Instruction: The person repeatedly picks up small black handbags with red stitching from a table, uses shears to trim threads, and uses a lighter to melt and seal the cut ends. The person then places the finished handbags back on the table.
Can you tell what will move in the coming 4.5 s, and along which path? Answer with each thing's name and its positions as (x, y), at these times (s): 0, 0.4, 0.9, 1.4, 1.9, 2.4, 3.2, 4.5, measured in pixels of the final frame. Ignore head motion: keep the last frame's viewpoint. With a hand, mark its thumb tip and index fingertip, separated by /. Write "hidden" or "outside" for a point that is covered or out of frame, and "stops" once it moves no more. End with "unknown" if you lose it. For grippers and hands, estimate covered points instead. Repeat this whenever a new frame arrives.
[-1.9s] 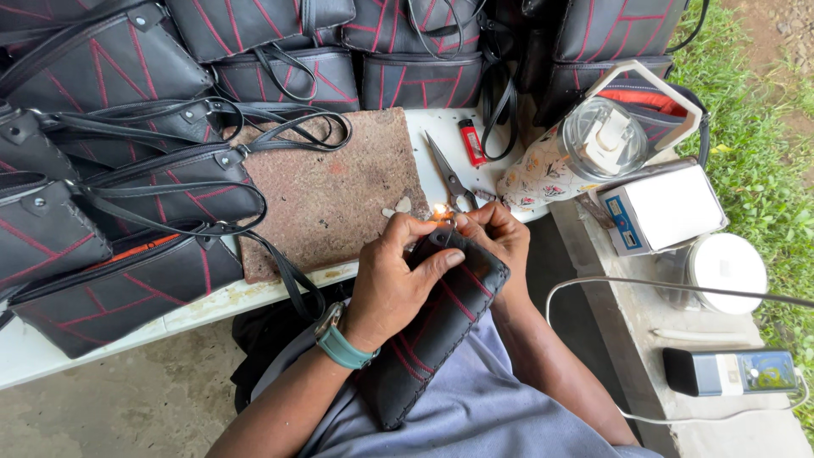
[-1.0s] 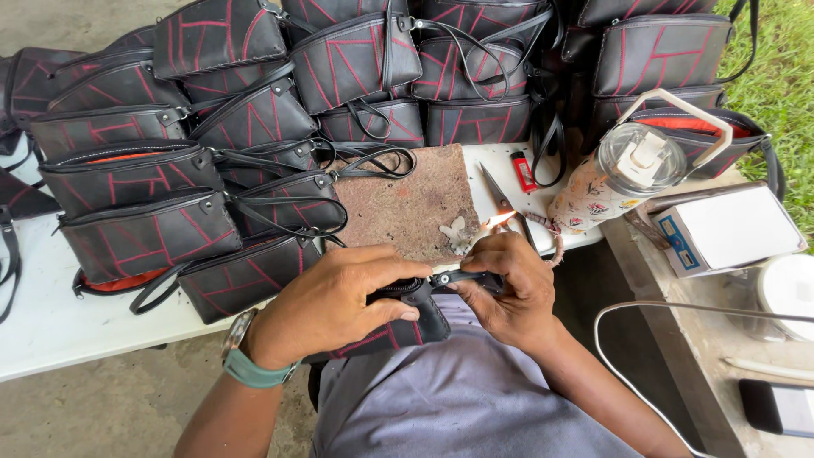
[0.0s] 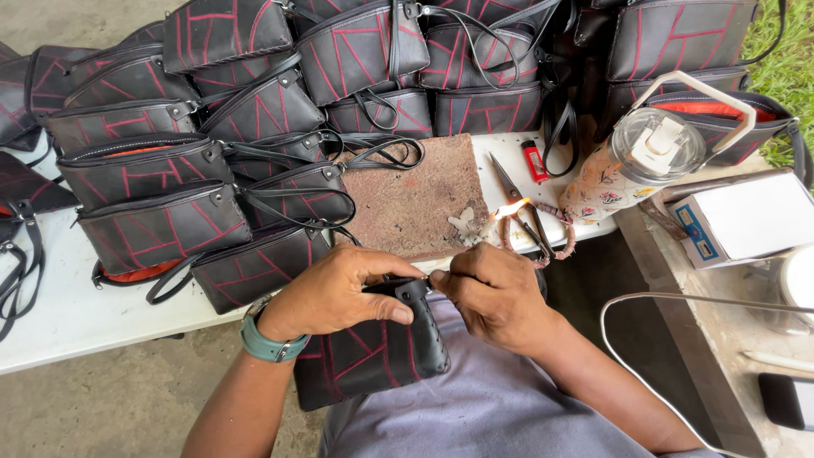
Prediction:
black handbag with red stitching: (371, 349) (390, 320) (396, 322) (403, 295) (419, 260) (401, 247) (417, 238) (432, 280)
left hand: (409, 323)/(418, 279) (411, 317)/(419, 271) (414, 314)/(420, 271) (412, 253)/(397, 218) (385, 227)/(375, 210) (365, 216)/(373, 216) (363, 211)/(375, 233) (417, 264)/(407, 242)
right hand: (440, 284)/(434, 276) (436, 292)/(459, 238) (435, 287)/(447, 268) (435, 295)/(443, 215) (446, 252)/(450, 192) (449, 241)/(458, 175) (431, 256)/(443, 227) (462, 284)/(471, 262)

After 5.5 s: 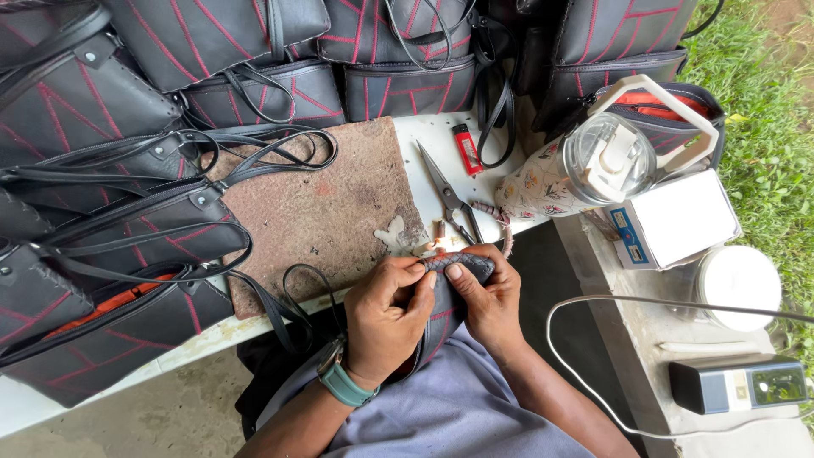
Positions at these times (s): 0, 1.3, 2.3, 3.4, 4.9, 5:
black handbag with red stitching: (443, 300) (439, 300) (324, 389) (280, 426) (301, 318) (291, 303)
left hand: (433, 275)/(418, 274) (429, 272)/(414, 270) (271, 342)/(249, 297) (259, 314)/(204, 288) (192, 261)/(233, 236) (185, 256)/(227, 232)
right hand: (451, 268)/(455, 262) (448, 266)/(452, 262) (378, 400)/(375, 312) (335, 364)/(336, 327) (400, 428)/(427, 300) (399, 423)/(421, 296)

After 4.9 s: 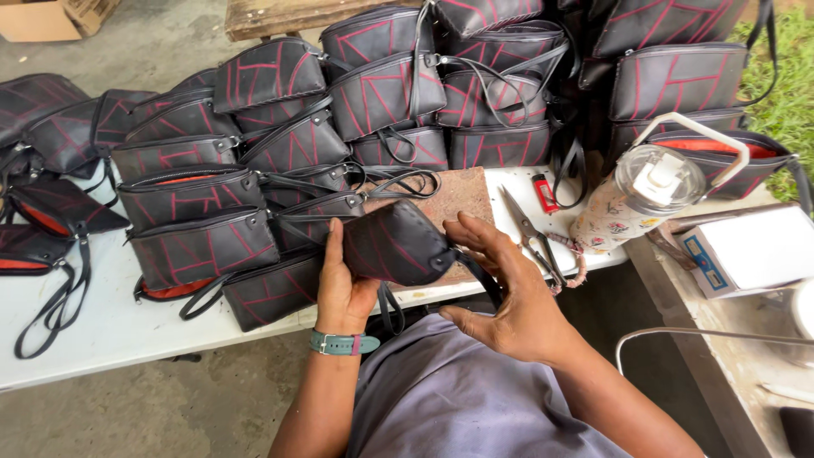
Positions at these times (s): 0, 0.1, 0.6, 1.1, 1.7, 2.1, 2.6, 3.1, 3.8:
black handbag with red stitching: (394, 244) (390, 238) (399, 234) (403, 252) (247, 87) (239, 82) stops
black handbag with red stitching: (64, 207) (64, 207) (64, 207) (64, 207) (64, 207) (64, 207) (22, 213) (255, 255) (379, 237)
metal shears with wrapped handles: (532, 234) (532, 234) (532, 234) (532, 234) (532, 234) (532, 234) (532, 234) (528, 229) (595, 275)
left hand: (335, 225)/(357, 218) (330, 225)/(354, 217) (360, 273)/(351, 230) (305, 292)/(309, 260) (211, 105)/(170, 97) (44, 226)/(12, 237) (78, 217)/(59, 205) (169, 270)/(150, 225) (370, 264)/(366, 220)
right hand: (447, 316)/(467, 215) (447, 312)/(465, 215) (477, 232)/(480, 211) (471, 222)/(471, 219) (425, 339)/(422, 324) (449, 318)/(446, 304) (477, 343)/(471, 333) (546, 261)/(562, 236) (562, 302)/(567, 283)

